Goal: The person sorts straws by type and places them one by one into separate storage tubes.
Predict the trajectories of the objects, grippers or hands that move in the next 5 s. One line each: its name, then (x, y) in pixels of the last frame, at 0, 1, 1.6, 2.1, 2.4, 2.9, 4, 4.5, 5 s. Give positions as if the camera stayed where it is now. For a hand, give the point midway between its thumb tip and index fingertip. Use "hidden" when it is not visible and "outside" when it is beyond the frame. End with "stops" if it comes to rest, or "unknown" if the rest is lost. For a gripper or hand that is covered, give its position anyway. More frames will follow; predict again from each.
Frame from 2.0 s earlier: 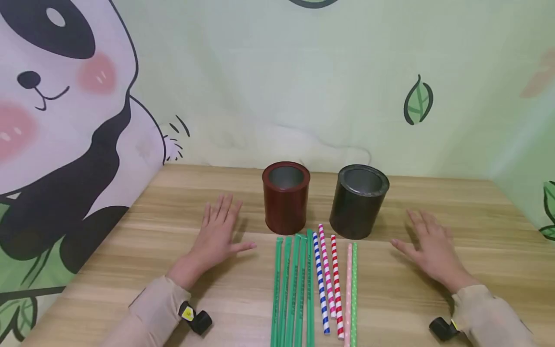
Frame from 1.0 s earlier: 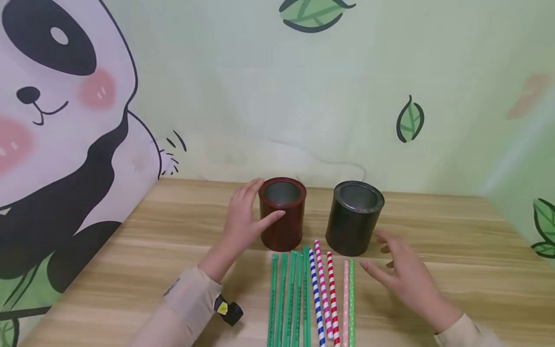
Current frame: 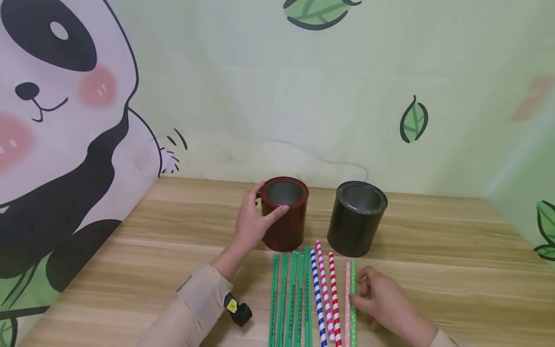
green polka-dot straw: (354, 307) (363, 304) (369, 257) (349, 193) (339, 155) (311, 163) (299, 186) (295, 198) (295, 198)
right hand: (343, 281) (348, 278) (349, 224) (340, 169) (336, 141) (310, 152) (294, 179) (310, 175) (325, 198)

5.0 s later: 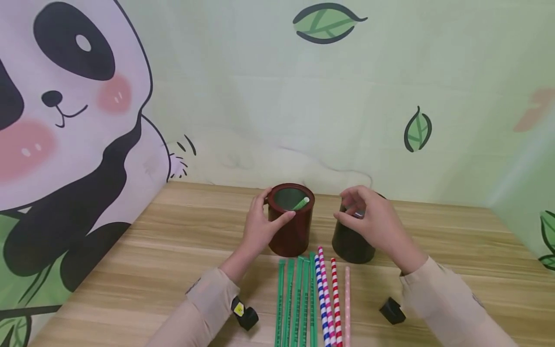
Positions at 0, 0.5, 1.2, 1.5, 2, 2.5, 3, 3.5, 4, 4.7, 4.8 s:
light pink patterned straw: (348, 309) (348, 309) (348, 309) (348, 309) (347, 311) (353, 312) (356, 310) (359, 302) (367, 281) (358, 194) (355, 184)
right hand: (331, 204) (336, 227) (339, 258) (338, 267) (338, 277) (337, 279) (337, 278) (339, 265) (343, 235) (350, 164) (351, 155)

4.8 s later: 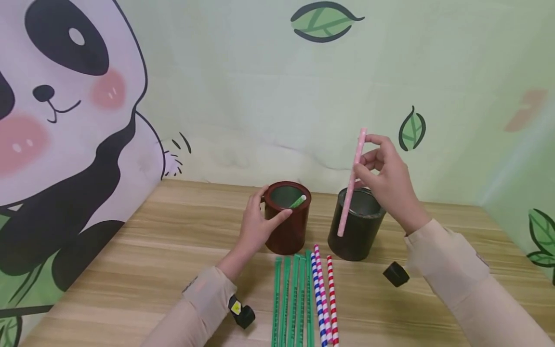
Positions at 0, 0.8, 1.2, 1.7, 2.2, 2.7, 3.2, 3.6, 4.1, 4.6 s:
light pink patterned straw: (352, 182) (323, 159) (311, 173) (304, 178) (299, 184) (297, 187) (302, 192) (295, 193) stops
right hand: (348, 153) (326, 140) (309, 156) (297, 178) (293, 186) (292, 188) (296, 190) (310, 190) (319, 196) (324, 215)

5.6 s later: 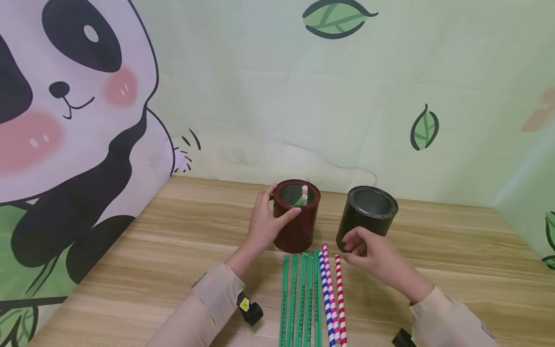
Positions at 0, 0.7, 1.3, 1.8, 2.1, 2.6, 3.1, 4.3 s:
red and white striped straw: (341, 302) (341, 302) (341, 302) (341, 302) (342, 302) (349, 301) (357, 290) (356, 162)
right hand: (335, 244) (334, 259) (331, 267) (327, 266) (327, 266) (329, 265) (336, 246) (349, 132)

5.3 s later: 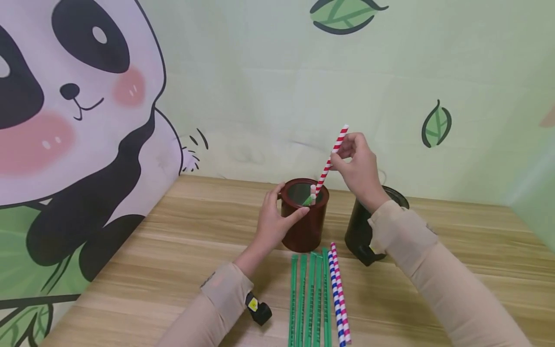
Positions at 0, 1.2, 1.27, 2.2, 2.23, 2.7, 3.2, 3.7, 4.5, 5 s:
red and white striped straw: (329, 166) (308, 184) stops
right hand: (327, 150) (301, 192) (301, 192) (321, 181) (322, 181) (333, 190) (336, 209) (335, 226) (333, 249) (332, 258)

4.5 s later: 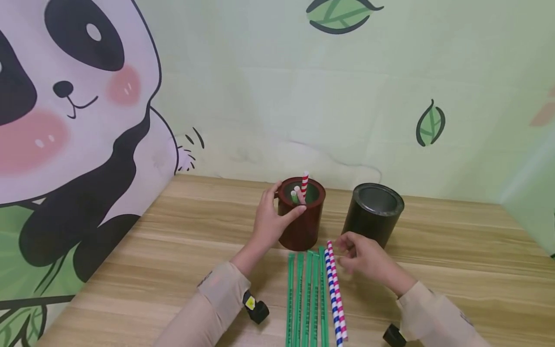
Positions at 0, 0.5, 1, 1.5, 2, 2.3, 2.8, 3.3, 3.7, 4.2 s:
magenta and white striped straw: (337, 290) (337, 290) (337, 289) (341, 288) (345, 288) (347, 288) (354, 280) (360, 258) (363, 241) (363, 202)
right hand: (330, 247) (329, 256) (326, 257) (324, 256) (325, 257) (327, 256) (334, 247) (341, 224) (345, 209) (350, 175)

